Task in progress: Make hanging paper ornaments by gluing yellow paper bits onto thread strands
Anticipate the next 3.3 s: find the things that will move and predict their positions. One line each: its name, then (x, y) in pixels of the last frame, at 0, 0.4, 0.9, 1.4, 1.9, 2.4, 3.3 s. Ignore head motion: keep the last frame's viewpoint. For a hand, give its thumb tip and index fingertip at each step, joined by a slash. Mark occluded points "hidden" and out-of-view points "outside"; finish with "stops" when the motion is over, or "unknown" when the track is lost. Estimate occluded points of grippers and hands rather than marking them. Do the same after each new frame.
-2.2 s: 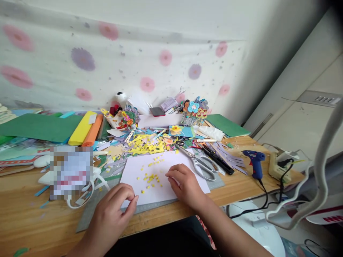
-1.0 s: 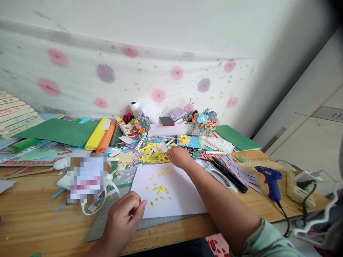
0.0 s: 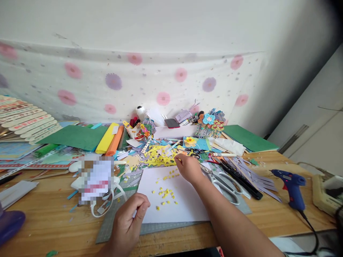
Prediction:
left hand: (144, 203)/(147, 212) (147, 201)/(148, 205) (149, 200)/(148, 202) (151, 208)/(151, 206) (147, 213)/(144, 218) (139, 208)/(127, 228) (124, 230)/(123, 240)
right hand: (177, 159)/(174, 160) (174, 162)/(170, 162) (192, 175)/(188, 165) (168, 223)/(157, 214) (198, 191)/(192, 186) (199, 189)/(192, 186) (189, 191)/(184, 191)

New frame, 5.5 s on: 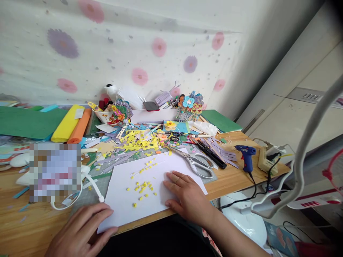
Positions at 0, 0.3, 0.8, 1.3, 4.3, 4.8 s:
left hand: (115, 225)/(113, 212) (117, 222)/(116, 215) (108, 223)/(110, 221) (107, 222)/(109, 218) unknown
right hand: (167, 204)/(163, 182) (173, 169)/(169, 168) (164, 146)/(163, 148) (165, 132)/(165, 135) (169, 139)/(164, 140) (147, 141)/(144, 136)

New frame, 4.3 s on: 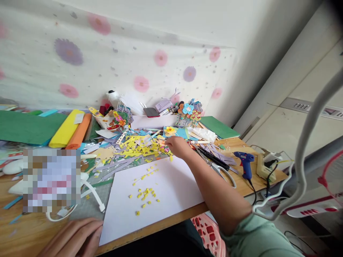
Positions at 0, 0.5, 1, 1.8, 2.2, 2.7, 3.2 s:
right hand: (169, 146)/(165, 147) (147, 147)/(144, 142) (155, 139)/(151, 134) (139, 164)/(135, 161) (162, 165)/(157, 164) (184, 170)/(180, 170) (179, 177)/(175, 173)

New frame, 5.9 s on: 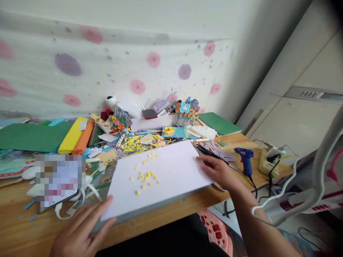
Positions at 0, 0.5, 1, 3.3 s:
white paper sheet: (158, 175) (160, 186) (153, 178) (155, 167)
gray cutting mat: (147, 206) (107, 195) (102, 191) (103, 177)
right hand: (200, 164)/(195, 158) (196, 173)/(190, 167) (174, 167)/(169, 162) (156, 176)/(152, 173)

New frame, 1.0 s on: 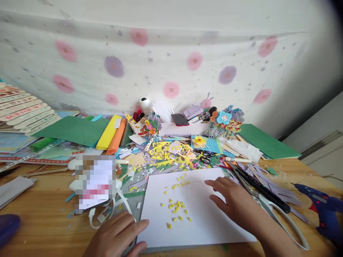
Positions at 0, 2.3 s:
white paper sheet: (190, 207) (193, 192)
gray cutting mat: (133, 207) (137, 193)
left hand: (142, 239)/(149, 226) (143, 143)/(141, 139)
right hand: (213, 195)/(204, 185) (194, 206)/(190, 202)

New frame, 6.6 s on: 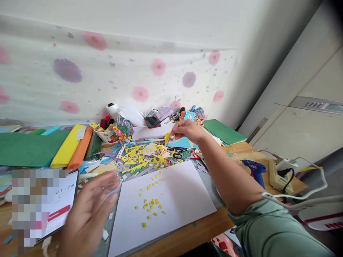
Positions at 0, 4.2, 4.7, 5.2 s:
yellow flower ornament: (169, 136) (123, 180) (145, 198) (145, 203)
left hand: (121, 185)/(116, 170) (125, 177)/(118, 166) (147, 197)/(150, 185) (146, 204)/(151, 188)
right hand: (172, 131)/(172, 134) (184, 147)/(184, 146) (146, 161)/(144, 151) unknown

